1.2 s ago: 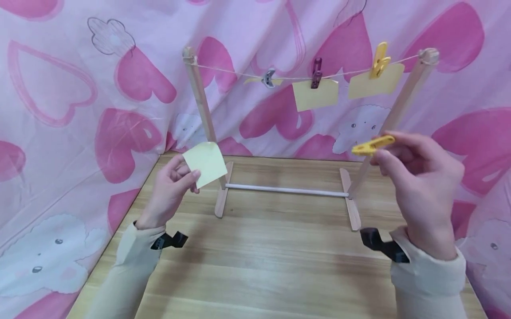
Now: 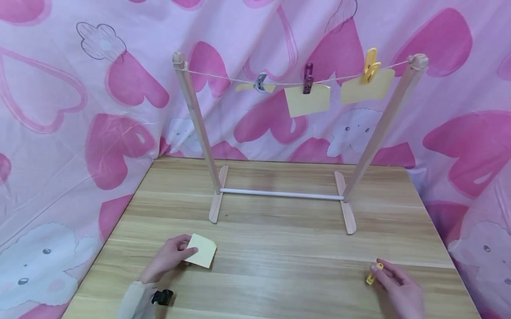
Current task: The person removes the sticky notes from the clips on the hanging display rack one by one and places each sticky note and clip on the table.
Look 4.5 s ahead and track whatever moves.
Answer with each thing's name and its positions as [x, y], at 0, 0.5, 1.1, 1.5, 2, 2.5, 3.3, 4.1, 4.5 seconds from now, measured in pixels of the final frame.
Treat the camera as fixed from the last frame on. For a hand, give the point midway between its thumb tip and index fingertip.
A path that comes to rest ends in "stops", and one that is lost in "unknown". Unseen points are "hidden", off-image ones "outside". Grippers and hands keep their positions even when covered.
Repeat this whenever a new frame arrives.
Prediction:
left hand: [197, 248] [204, 244] [203, 240] [202, 243] [202, 240] [214, 218] [214, 144] [235, 97] [241, 88]
right hand: [376, 265] [379, 273] [375, 270] [375, 268] [380, 261] [383, 234] [320, 155] [264, 80] [258, 76]

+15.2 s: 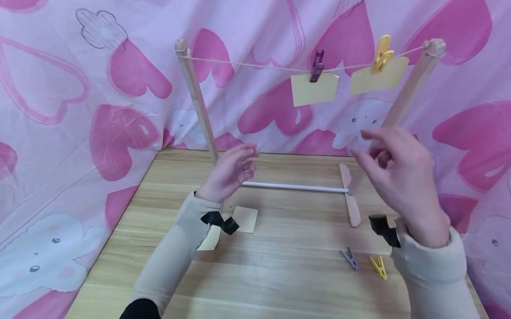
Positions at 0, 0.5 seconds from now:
left hand: [255, 149] [271, 118]
right hand: [361, 142] [332, 66]

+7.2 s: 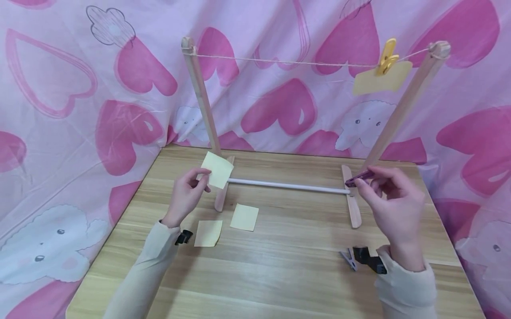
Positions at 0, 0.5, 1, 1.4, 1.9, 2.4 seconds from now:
yellow sticky note: [216, 170] [202, 181] [194, 189] [197, 195] [201, 202] [202, 201]
purple clothespin: [361, 178] [336, 212] [330, 238] [324, 247] [319, 254] [318, 255]
left hand: [208, 174] [196, 184] [189, 193] [192, 197] [195, 204] [196, 204]
right hand: [367, 177] [336, 211] [325, 236] [321, 250] [317, 258] [317, 258]

